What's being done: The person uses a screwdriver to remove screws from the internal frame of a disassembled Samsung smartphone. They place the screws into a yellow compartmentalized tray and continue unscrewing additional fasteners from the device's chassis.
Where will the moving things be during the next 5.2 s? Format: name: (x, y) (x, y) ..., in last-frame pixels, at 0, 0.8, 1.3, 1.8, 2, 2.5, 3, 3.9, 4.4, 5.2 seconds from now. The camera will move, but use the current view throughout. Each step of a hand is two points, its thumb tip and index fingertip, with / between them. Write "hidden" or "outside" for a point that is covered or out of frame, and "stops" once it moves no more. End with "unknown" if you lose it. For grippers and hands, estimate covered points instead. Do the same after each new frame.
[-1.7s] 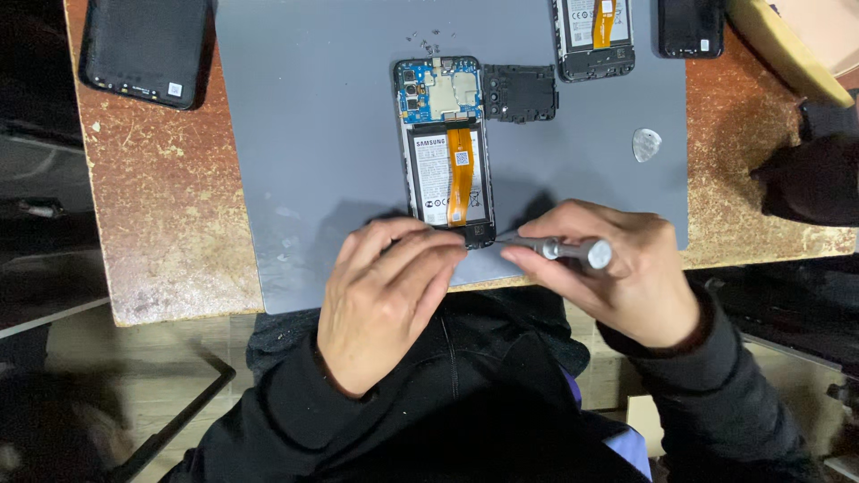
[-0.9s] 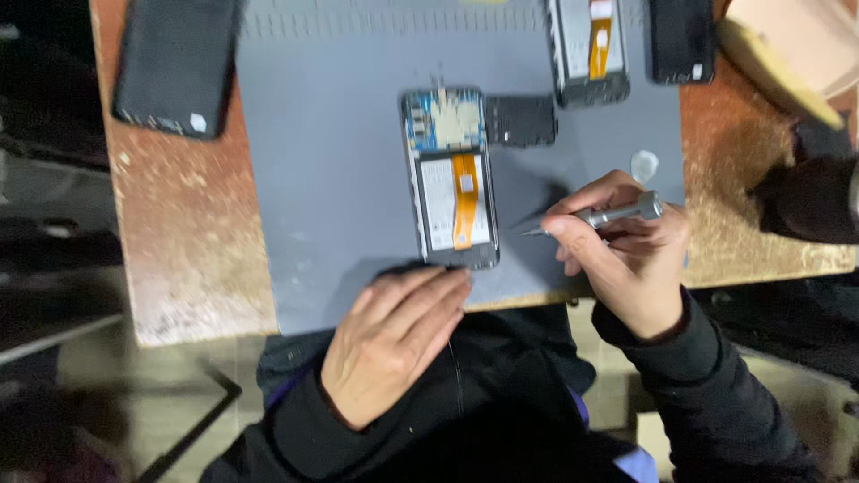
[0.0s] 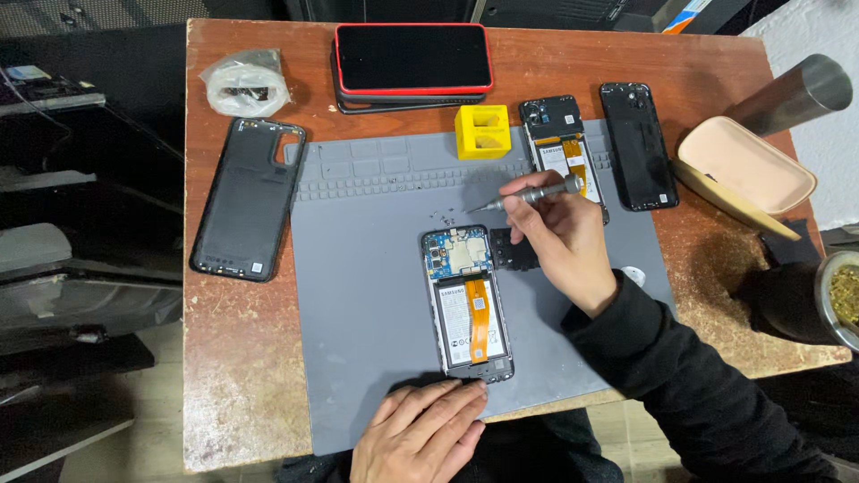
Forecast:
silver precision screwdriver: (529, 196) (546, 227) (510, 334) (502, 336) (503, 336) (527, 332) (535, 331) (496, 330) stops
left hand: (482, 418)/(483, 393) (482, 422)/(482, 397) (473, 420)/(475, 407) (471, 423)/(471, 412) (469, 423)/(470, 411) (472, 421)/(472, 410) (472, 421)/(473, 407) (465, 425)/(466, 414) stops
right hand: (510, 202)/(504, 200) (525, 233)/(519, 227) (497, 343)/(484, 340) (487, 342)/(479, 342) (488, 342)/(477, 341) (513, 338)/(504, 336) (520, 334)/(513, 335) (478, 335)/(480, 343) (477, 334)/(492, 359) (474, 334)/(479, 352)

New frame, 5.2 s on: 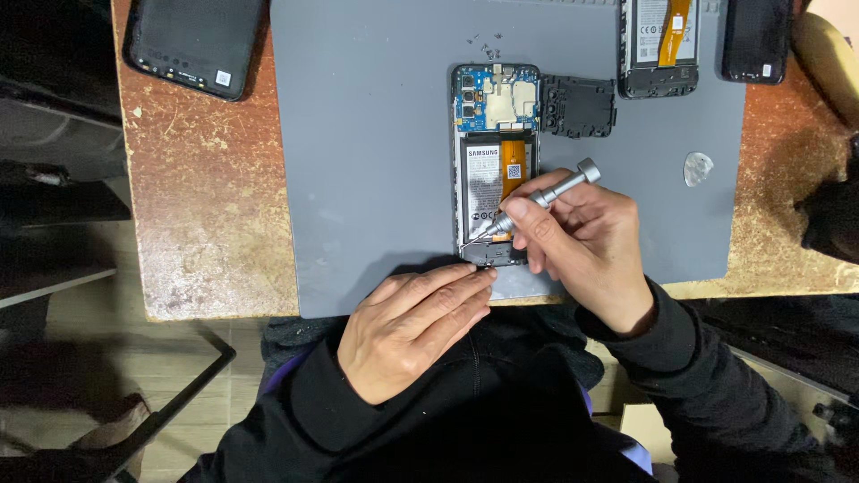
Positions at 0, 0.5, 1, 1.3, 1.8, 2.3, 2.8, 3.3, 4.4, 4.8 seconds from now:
silver precision screwdriver: (536, 203) (537, 202) (540, 207) (544, 220) (508, 232) (508, 234) (510, 245) (500, 236) (517, 244) (508, 238)
left hand: (487, 303)/(488, 294) (487, 303)/(488, 294) (486, 304)/(487, 293) (487, 303)/(486, 293) (484, 304)/(483, 296) (438, 240)/(446, 224) (477, 259)/(472, 237) (454, 237)/(469, 206) (481, 261)/(489, 222) (475, 255)/(483, 222)
right hand: (514, 205)/(514, 228) (515, 205)/(525, 243) (515, 213)/(516, 211) (509, 229)/(515, 214) (456, 255)/(493, 228) (445, 253)/(507, 230) (447, 254)/(514, 254) (464, 250)/(490, 234) (468, 269)/(486, 218) (468, 272)/(476, 215)

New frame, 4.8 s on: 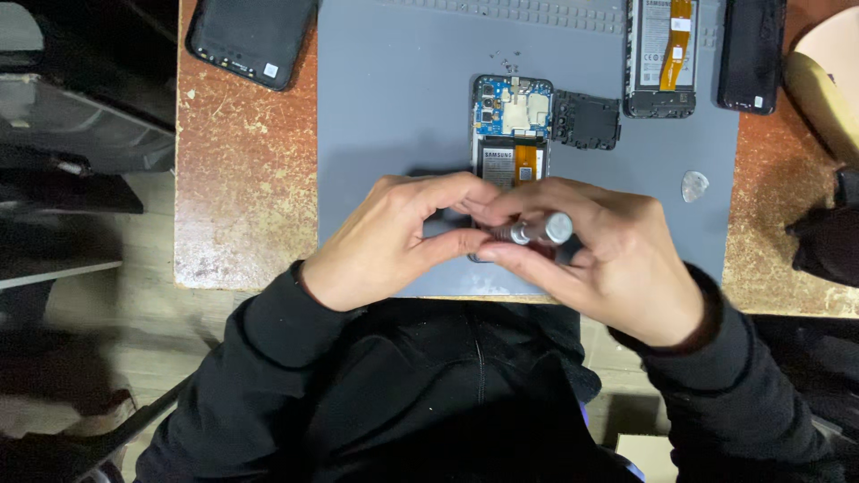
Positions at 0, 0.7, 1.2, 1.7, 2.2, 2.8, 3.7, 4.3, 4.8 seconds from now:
silver precision screwdriver: (526, 231) (529, 239) (524, 236) (534, 232) (524, 242) (528, 232) (585, 191) (591, 39) (596, 39)
left hand: (496, 242)/(504, 215) (492, 239)/(505, 208) (503, 251)/(509, 195) (492, 229)/(506, 194) (511, 273)/(521, 195) (512, 259)/(506, 205) (510, 238)/(517, 179) (489, 196)/(497, 166) (486, 190)/(496, 164)
right hand: (487, 260)/(498, 208) (487, 264)/(496, 205) (481, 256)/(510, 219) (482, 254)/(500, 218) (494, 258)/(505, 231) (487, 251)/(514, 224) (531, 216)/(536, 183) (560, 50)/(560, 45) (563, 52)/(565, 42)

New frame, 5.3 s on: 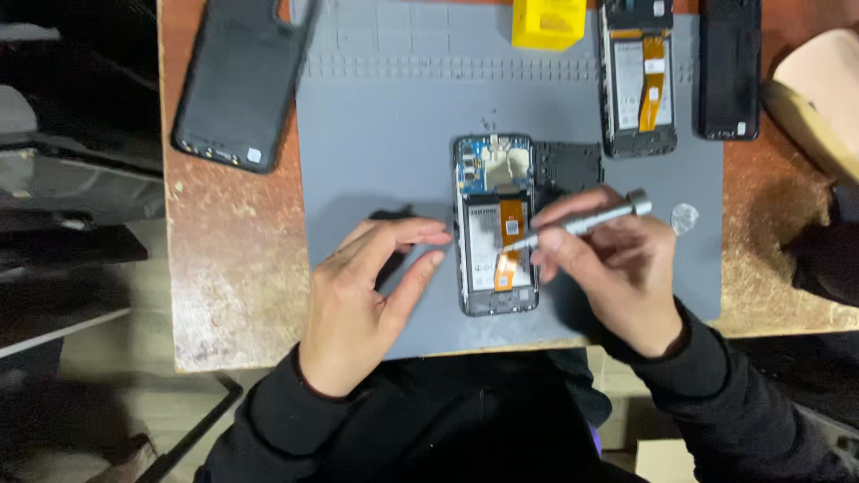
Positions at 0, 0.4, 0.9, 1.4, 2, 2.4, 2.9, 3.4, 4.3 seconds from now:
silver precision screwdriver: (578, 224) (550, 281) (544, 280) (540, 279) (539, 281) (538, 283) (523, 309) (518, 322) (506, 321)
left hand: (436, 254)/(440, 234) (447, 303)/(449, 281) (446, 304)/(448, 282) (444, 305)/(446, 283) (449, 306)/(451, 284) (449, 305)/(452, 286) (447, 306)/(452, 281) (474, 318)/(471, 299) (459, 317)/(477, 297)
right hand: (546, 240)/(538, 224) (523, 290)/(520, 281) (515, 288)/(514, 280) (512, 289)/(514, 277) (509, 289)/(514, 280) (506, 291)/(519, 289) (469, 294)/(511, 312) (467, 332)/(471, 295) (462, 338)/(482, 304)

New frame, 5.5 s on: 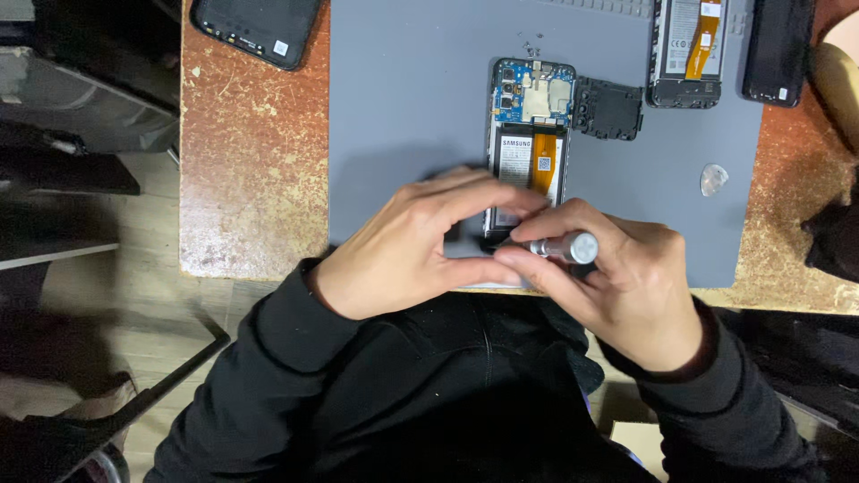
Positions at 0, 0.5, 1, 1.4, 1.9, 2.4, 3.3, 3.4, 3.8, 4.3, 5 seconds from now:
silver precision screwdriver: (546, 248) (548, 258) (551, 250) (548, 245) (547, 247) (558, 238) (662, 19) (657, 20) (646, 17) (649, 19) (656, 26)
left hand: (521, 282)/(530, 209) (506, 256)/(517, 225) (517, 263)/(538, 201) (528, 268)/(532, 207) (512, 251)/(520, 223) (510, 255)/(526, 188) (509, 221)/(510, 190) stops
right hand: (504, 263)/(530, 235) (490, 280)/(515, 244) (507, 268)/(534, 238) (503, 266)/(535, 227) (504, 277)/(521, 230) (510, 259)/(527, 234) (634, 16)/(617, 36) (632, 18)/(618, 34) (622, 18)/(611, 26) (625, 17)/(612, 30) (636, 21)/(618, 47)

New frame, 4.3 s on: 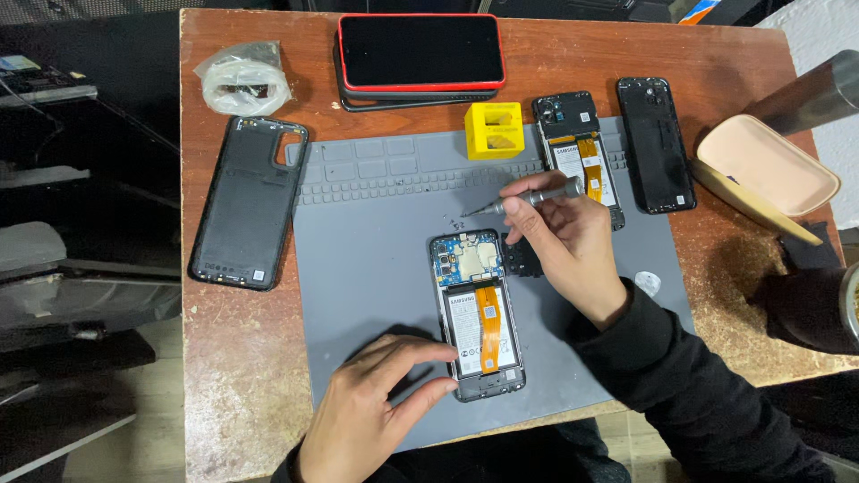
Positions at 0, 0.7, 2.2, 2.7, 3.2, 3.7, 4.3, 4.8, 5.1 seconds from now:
silver precision screwdriver: (529, 199) (536, 202) (531, 203) (534, 205) (537, 206) (550, 204) (569, 302) (549, 352) (544, 353)
left hand: (452, 382)/(453, 356) (453, 382)/(453, 358) (455, 333)/(452, 305) (446, 245)/(470, 224) (458, 230)/(461, 233) (460, 225)/(461, 221) (465, 329)/(458, 313) (473, 391)/(469, 375) (477, 392)/(474, 376)
right hand: (510, 202)/(506, 207) (518, 204)/(515, 217) (518, 207)/(510, 206) (519, 211)/(511, 208) (519, 212)/(514, 210) (531, 206)/(524, 204) (547, 312)/(534, 304) (532, 360)/(525, 357) (530, 361)/(519, 355)

